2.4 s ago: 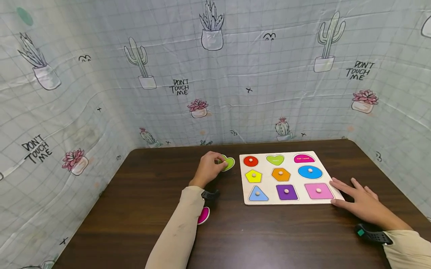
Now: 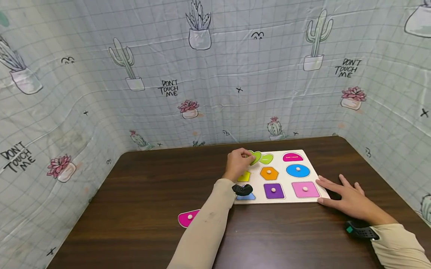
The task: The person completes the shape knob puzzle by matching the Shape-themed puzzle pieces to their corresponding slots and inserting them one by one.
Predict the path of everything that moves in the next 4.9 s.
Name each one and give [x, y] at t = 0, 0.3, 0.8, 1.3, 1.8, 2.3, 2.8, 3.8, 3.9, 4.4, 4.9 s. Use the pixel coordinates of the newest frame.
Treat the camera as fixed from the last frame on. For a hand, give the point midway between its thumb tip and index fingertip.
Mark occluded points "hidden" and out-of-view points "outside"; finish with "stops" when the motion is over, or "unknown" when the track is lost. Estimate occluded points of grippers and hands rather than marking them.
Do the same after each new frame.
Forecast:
green heart puzzle piece: [253, 158] [257, 157] [264, 157] stops
left hand: [255, 157] [258, 157] [263, 155] [265, 154] [266, 155] [265, 156] stops

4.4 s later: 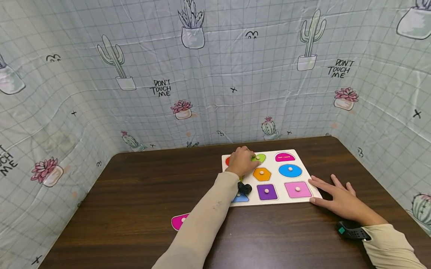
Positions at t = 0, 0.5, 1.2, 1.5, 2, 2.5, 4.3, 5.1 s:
magenta semicircle puzzle piece: [182, 222] [182, 222] [182, 222] [182, 222] [182, 222] [182, 222] [181, 222] [188, 210]
left hand: [258, 159] [258, 159] [249, 157] [242, 156] [221, 163] [211, 173] [189, 215] [193, 206]

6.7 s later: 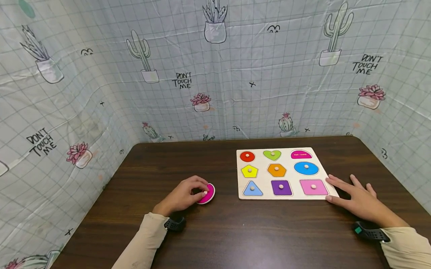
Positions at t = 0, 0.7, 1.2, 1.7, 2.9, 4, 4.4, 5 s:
magenta semicircle puzzle piece: [206, 194] [222, 178] [228, 170] [235, 165] [260, 161] [271, 155] [274, 152] [281, 154]
left hand: [210, 192] [223, 175] [230, 167] [236, 163] [259, 160] [269, 155] [272, 152] [280, 154]

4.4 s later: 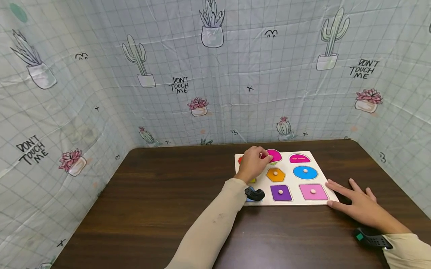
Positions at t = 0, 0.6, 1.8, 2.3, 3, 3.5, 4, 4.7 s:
magenta semicircle puzzle piece: [273, 156] [280, 158] [299, 151] [299, 154] [301, 157] stops
left hand: [271, 156] [278, 158] [295, 152] [297, 153] [298, 155] [299, 156] [300, 157] [296, 155]

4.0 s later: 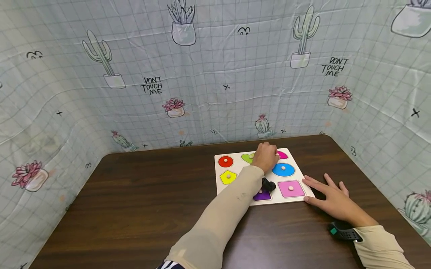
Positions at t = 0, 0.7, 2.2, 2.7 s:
left hand: [278, 154] [274, 152] [232, 154] [218, 157]

